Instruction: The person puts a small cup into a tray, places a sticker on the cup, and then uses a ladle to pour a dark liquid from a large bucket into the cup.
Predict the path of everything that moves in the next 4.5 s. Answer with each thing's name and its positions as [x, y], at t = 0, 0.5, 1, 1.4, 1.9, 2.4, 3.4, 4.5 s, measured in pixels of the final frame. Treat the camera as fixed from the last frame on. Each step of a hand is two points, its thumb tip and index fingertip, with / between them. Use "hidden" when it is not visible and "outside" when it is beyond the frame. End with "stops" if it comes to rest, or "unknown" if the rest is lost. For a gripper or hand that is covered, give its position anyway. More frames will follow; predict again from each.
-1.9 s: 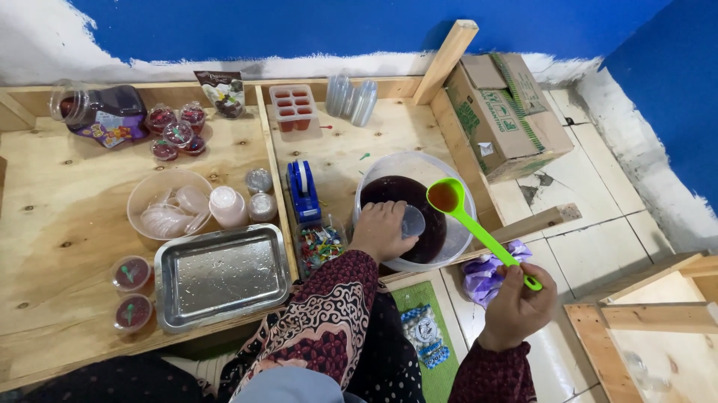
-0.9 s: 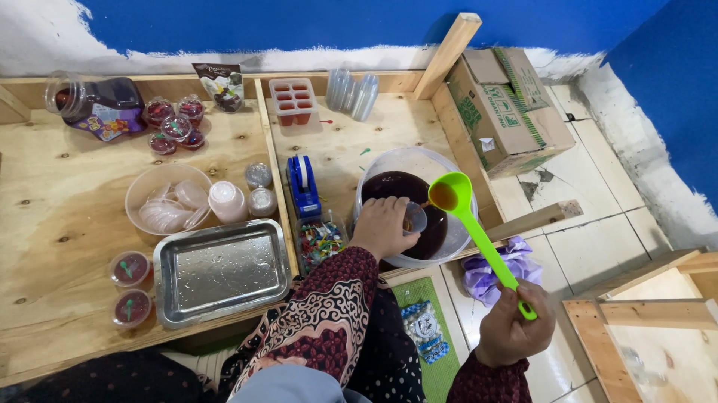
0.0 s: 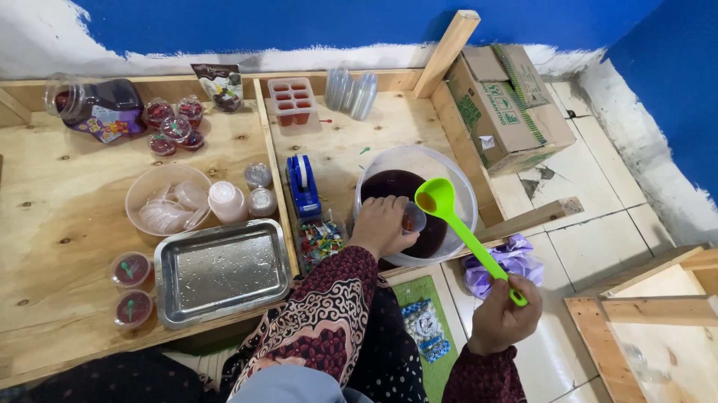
green plastic ladle: [462, 231] [448, 230] [434, 238] [455, 239] [479, 232] [486, 234] [475, 234] [454, 237]
right hand: [505, 280]/[514, 279] [477, 258]/[481, 256] [453, 255]/[456, 253] [487, 262]/[491, 262] [523, 283]/[530, 284] [530, 302]/[541, 303] [513, 286]/[522, 286] [487, 264]/[492, 264]

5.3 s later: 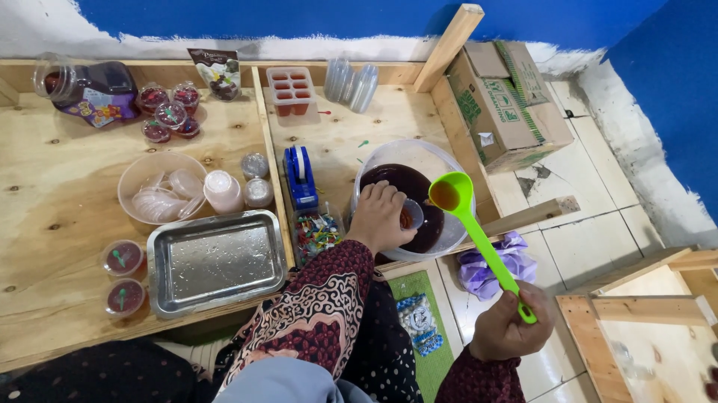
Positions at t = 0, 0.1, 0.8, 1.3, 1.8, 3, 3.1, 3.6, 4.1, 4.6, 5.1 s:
green plastic ladle: [477, 233] [475, 233] [472, 234] [452, 231] [439, 236] [489, 246] [490, 249] [475, 250] [459, 232] [427, 229] [454, 230]
small clear plastic cup: [409, 215] [409, 215] [410, 215] [407, 215] [408, 216] [424, 218] [423, 220] [414, 224] [404, 225] [390, 224] [386, 226]
left hand: [416, 229]/[402, 199] [416, 230]/[402, 199] [416, 231]/[403, 200] [415, 231]/[402, 200] [415, 233]/[402, 200] [430, 237]/[415, 200] [429, 239]/[415, 203] [423, 243]/[406, 205] [413, 241]/[396, 205] [398, 243]/[383, 205] [397, 242]/[379, 205]
right hand: [516, 292]/[525, 293] [513, 294]/[523, 295] [510, 297]/[517, 300] [476, 260]/[480, 259] [456, 253]/[460, 251] [531, 323]/[539, 325] [531, 328]/[540, 332] [510, 338]/[517, 341] [492, 279]/[497, 280] [437, 252]/[442, 249] [490, 269]/[496, 269]

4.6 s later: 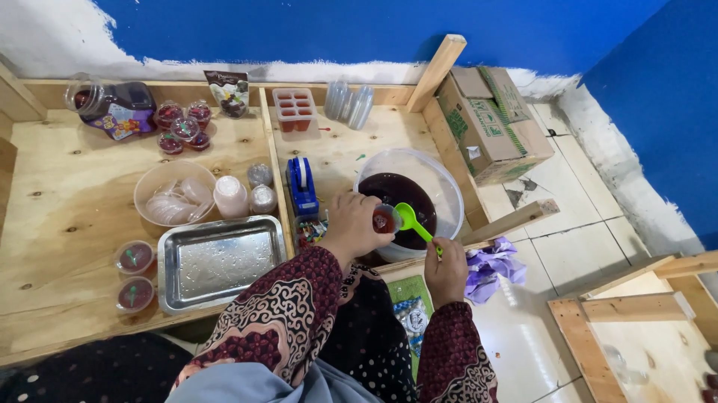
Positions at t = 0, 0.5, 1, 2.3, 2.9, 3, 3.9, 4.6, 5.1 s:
green plastic ladle: [420, 229] [444, 227] [448, 232] [425, 232] [391, 207] stops
small clear plastic cup: [385, 219] [381, 220] [382, 221] [346, 242] [289, 294] [277, 304] [235, 286] [236, 264] [232, 262]
left hand: [393, 236]/[378, 203] [392, 234]/[375, 202] [390, 238]/[375, 204] [355, 264]/[338, 224] [295, 317]/[276, 273] [282, 330]/[263, 285] [233, 303]/[218, 264] [230, 274]/[220, 242] [225, 264]/[215, 237]
right hand: [429, 245]/[433, 242] [477, 256]/[482, 256] [491, 292]/[499, 292] [453, 248]/[458, 249] [344, 281]/[339, 280] [314, 289]/[309, 280] [246, 277]/[244, 267] [244, 257]/[243, 249] [238, 251]/[235, 239]

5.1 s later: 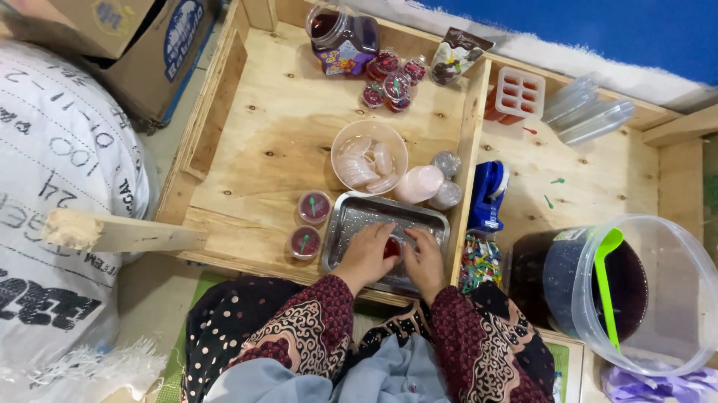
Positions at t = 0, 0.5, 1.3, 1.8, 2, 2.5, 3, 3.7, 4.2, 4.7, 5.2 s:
clear plastic cup lid: hidden hidden [376, 188] [402, 279] [399, 303] [387, 304] [389, 265] [390, 252] stops
left hand: [397, 259]/[394, 224] [374, 221]/[364, 193] [376, 226]/[367, 195] [397, 273]/[396, 260] [391, 301]/[390, 292] [384, 294]/[384, 285] [379, 274]/[380, 250] [376, 267]/[375, 240] [377, 262]/[379, 235] [379, 264]/[383, 238] [381, 264]/[385, 237]
right hand: [405, 243]/[406, 229] [379, 189]/[378, 188] [389, 205]/[384, 198] [422, 279]/[420, 271] [395, 320]/[417, 285] [378, 328]/[395, 287] [382, 287]/[399, 251] [385, 274]/[402, 238] [383, 269]/[398, 236] stops

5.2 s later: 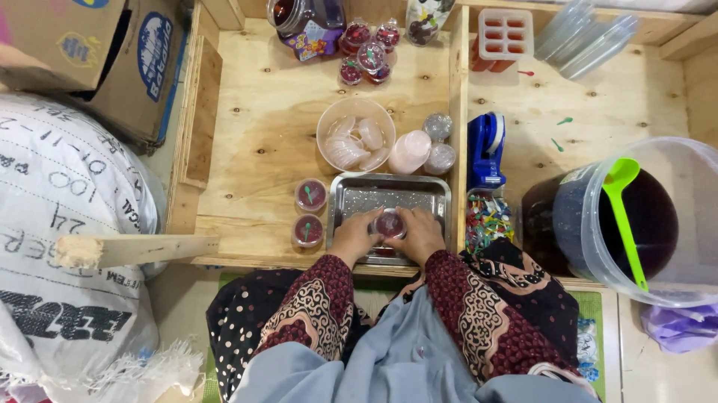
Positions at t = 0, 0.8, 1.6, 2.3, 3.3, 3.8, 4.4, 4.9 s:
right hand: [383, 242]/[397, 211] [395, 238]/[395, 209] [394, 237]/[395, 209] [399, 232]/[402, 208] [397, 236]/[401, 209] stops

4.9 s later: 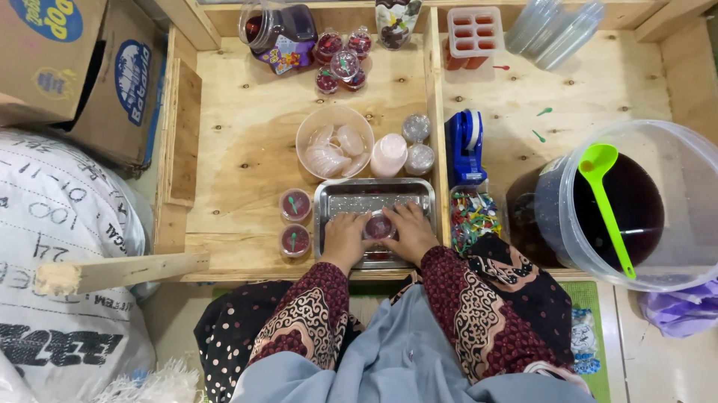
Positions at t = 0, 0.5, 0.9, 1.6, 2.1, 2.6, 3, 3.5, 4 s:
right hand: [380, 241]/[382, 210] [386, 239]/[397, 220] [388, 240]/[388, 212] [384, 241]/[386, 208] [385, 241]/[383, 211] [380, 238]/[386, 215] [387, 238]/[392, 229] [387, 240]/[389, 210] [384, 238]/[392, 208]

